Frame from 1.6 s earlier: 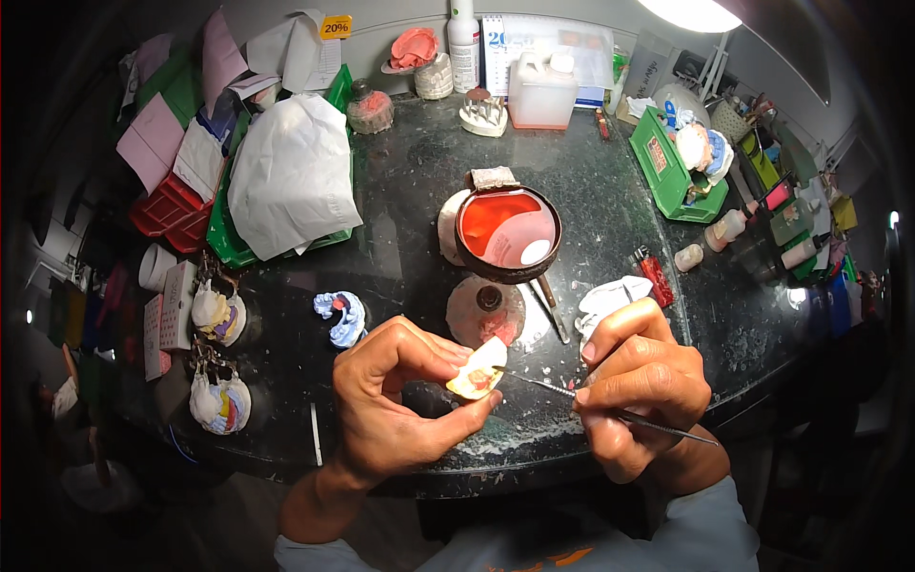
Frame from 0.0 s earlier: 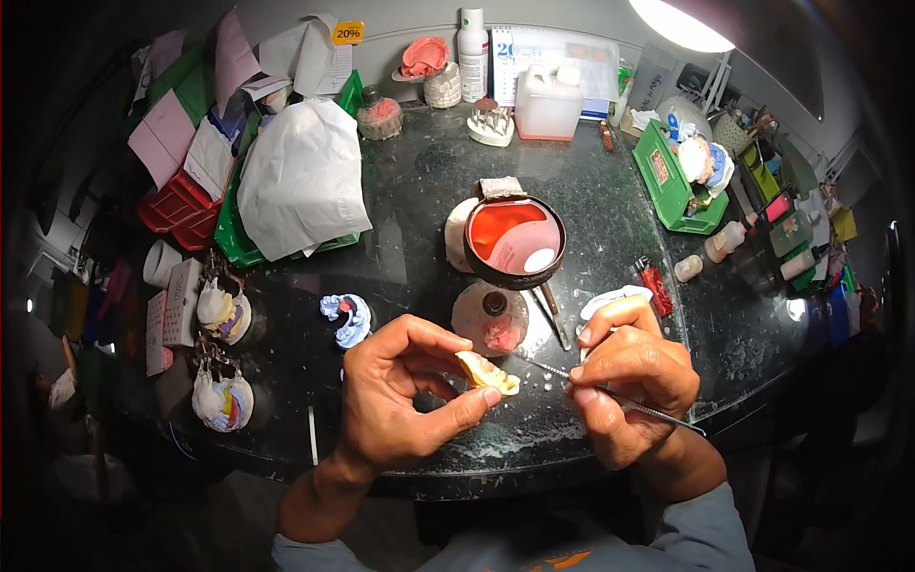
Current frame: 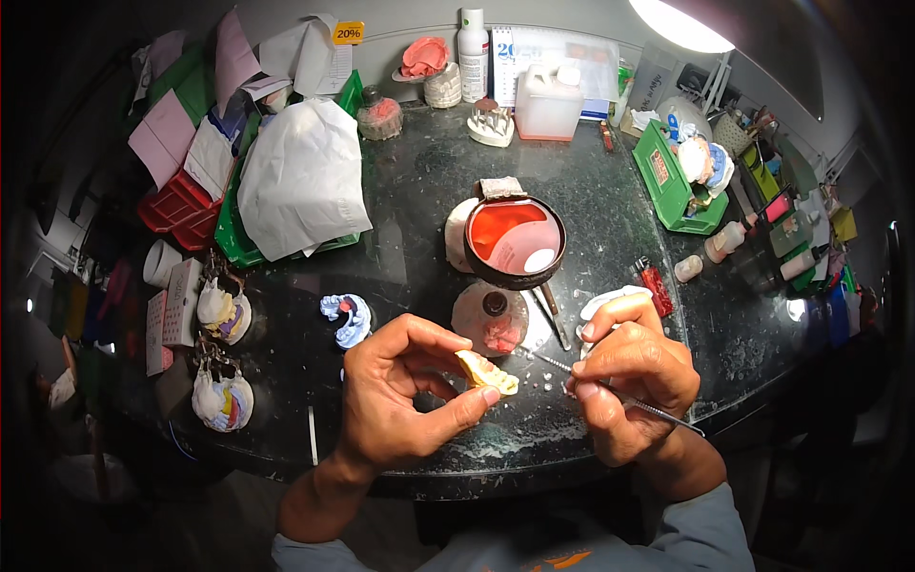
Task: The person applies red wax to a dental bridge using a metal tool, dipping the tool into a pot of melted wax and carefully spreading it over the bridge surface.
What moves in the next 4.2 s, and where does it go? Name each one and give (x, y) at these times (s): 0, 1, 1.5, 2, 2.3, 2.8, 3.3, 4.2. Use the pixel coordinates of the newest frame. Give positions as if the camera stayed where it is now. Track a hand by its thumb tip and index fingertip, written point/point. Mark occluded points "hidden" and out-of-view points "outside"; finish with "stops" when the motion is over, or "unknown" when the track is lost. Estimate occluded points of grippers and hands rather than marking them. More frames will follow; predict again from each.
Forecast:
thin metal wax tool: (609, 389) (593, 394) (595, 396) (597, 396) (596, 395) (607, 393) (615, 339) (597, 402)
right hand: (583, 386)/(580, 373) (574, 393)/(570, 380) (578, 397)/(574, 384) (583, 398)/(579, 384) (582, 396)/(576, 383) (584, 389)/(581, 377) (599, 339)/(607, 328) (573, 398)/(575, 381)

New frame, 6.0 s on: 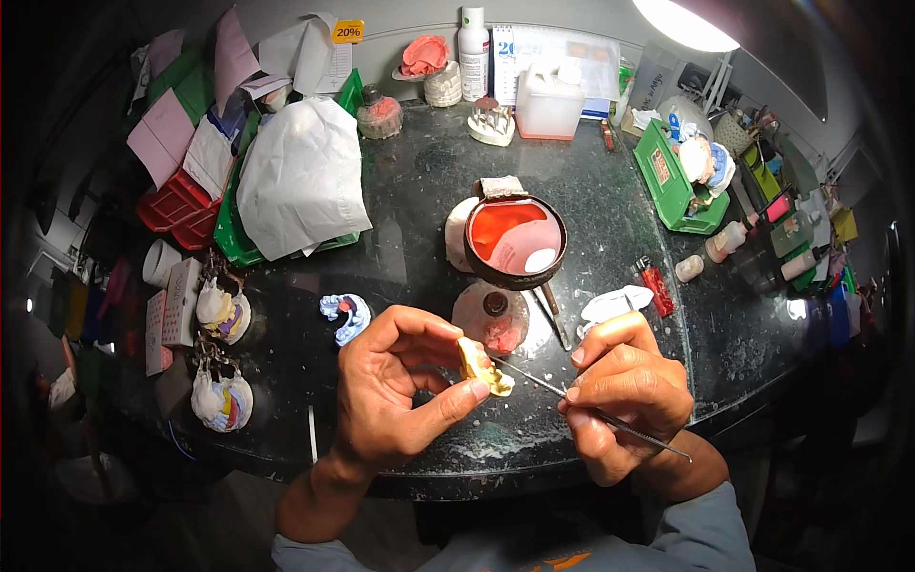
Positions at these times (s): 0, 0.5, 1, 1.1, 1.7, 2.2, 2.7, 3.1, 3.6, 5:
yellow dental bridge model: (485, 369) (484, 369) (481, 376) (471, 377) (465, 379) (463, 381) (462, 381) (465, 378) (459, 367) (597, 383)
thin metal wax tool: (592, 409) (590, 408) (592, 401) (587, 399) (575, 409) (569, 407) (571, 406) (585, 407) (628, 335) (613, 377)
left hand: (479, 390)/(454, 333) (479, 391)/(454, 335) (460, 380)/(463, 325) (443, 374)/(468, 324) (433, 364)/(475, 328) (430, 357)/(472, 326) (428, 360)/(473, 333) (434, 360)/(466, 326) (425, 356)/(446, 327) (598, 375)/(602, 356)
right hand: (577, 408)/(574, 396) (575, 407)/(573, 393) (580, 406)/(583, 389) (575, 404)/(579, 391) (556, 409)/(554, 401) (559, 414)/(553, 407) (564, 416)/(555, 409) (572, 408)/(580, 399) (615, 333)/(625, 326) (606, 421)/(616, 392)

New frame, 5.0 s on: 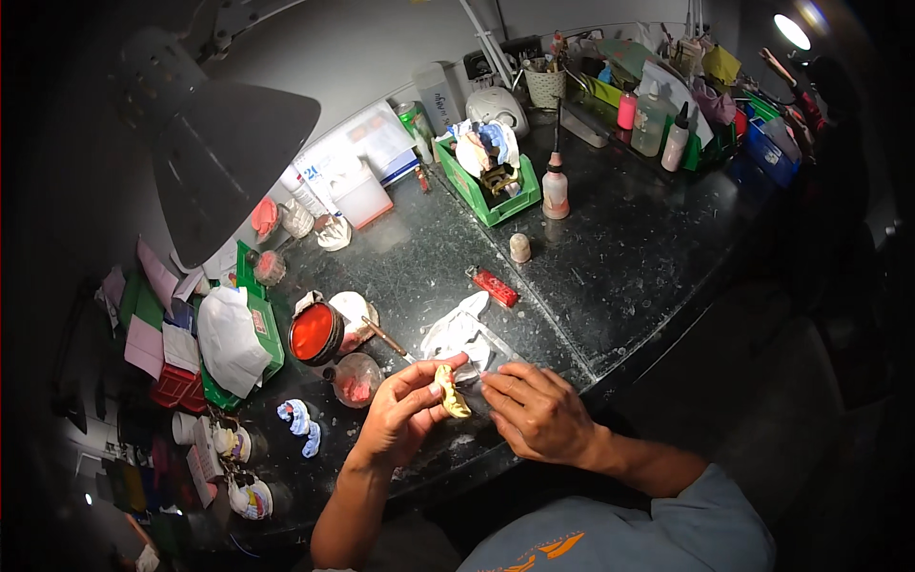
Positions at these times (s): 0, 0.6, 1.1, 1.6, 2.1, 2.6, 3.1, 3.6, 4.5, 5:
yellow dental bridge model: (450, 392) (441, 390) (435, 429) (443, 430) (443, 436) (441, 435) (426, 437) (422, 480) stops
thin metal wax tool: (478, 379) (507, 386) (520, 391) (516, 393) (516, 393) (507, 385) (505, 374) (510, 427) stops
left hand: (437, 387)/(453, 368) (423, 393)/(430, 363) (439, 438)/(413, 431) (450, 438)/(427, 434) (452, 444)/(425, 440) (453, 443)/(425, 439) (436, 438)/(409, 434) (457, 489)/(417, 479) (592, 558)/(582, 541) (579, 548)/(592, 541)
right hand: (499, 415)/(490, 390) (521, 415)/(516, 407) (520, 396)/(517, 386) (508, 403)/(501, 375) (510, 406)/(504, 378) (509, 406)/(506, 384) (517, 393)/(513, 376) (532, 443)/(522, 427) outside/(491, 564) outside/(500, 565)

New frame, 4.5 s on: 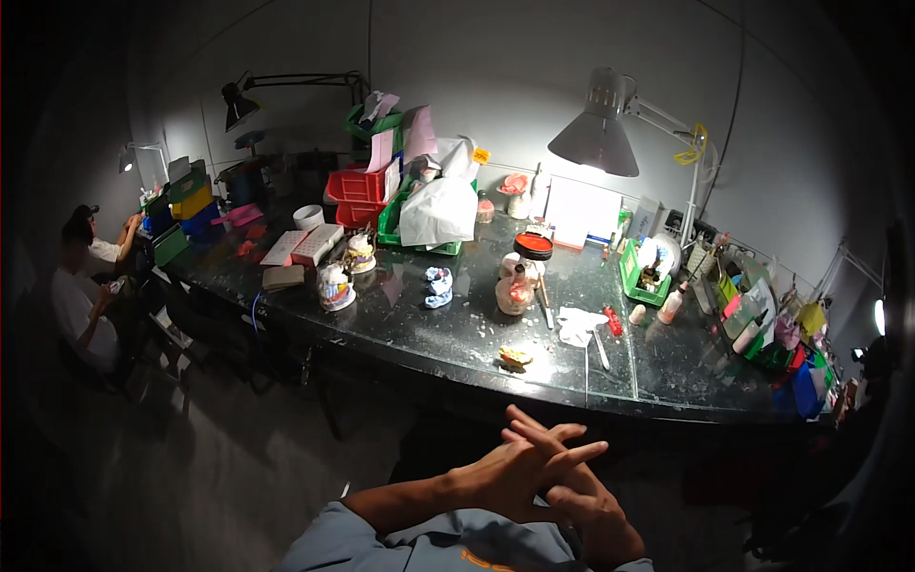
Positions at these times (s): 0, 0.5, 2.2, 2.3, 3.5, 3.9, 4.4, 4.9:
left hand: (565, 507)/(605, 440) (548, 507)/(584, 481) (485, 351)/(477, 329) (485, 346)/(477, 325) (475, 352)/(467, 331) (469, 353)/(462, 333) (476, 355)/(470, 335) (477, 350)/(470, 331)
right hand: (559, 502)/(524, 430) (539, 545)/(514, 450) outside outside outside outside/(574, 570) outside outside

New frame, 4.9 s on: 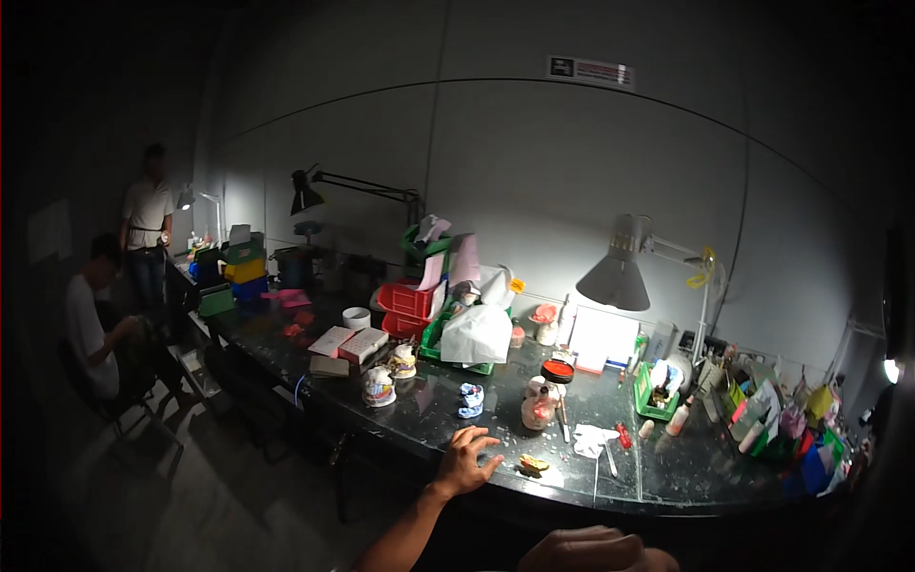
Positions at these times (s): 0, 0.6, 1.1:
left hand: (500, 457)/(496, 440) (499, 459)/(496, 444) (463, 497)/(452, 501)
right hand: outside outside (600, 551)/(604, 541)

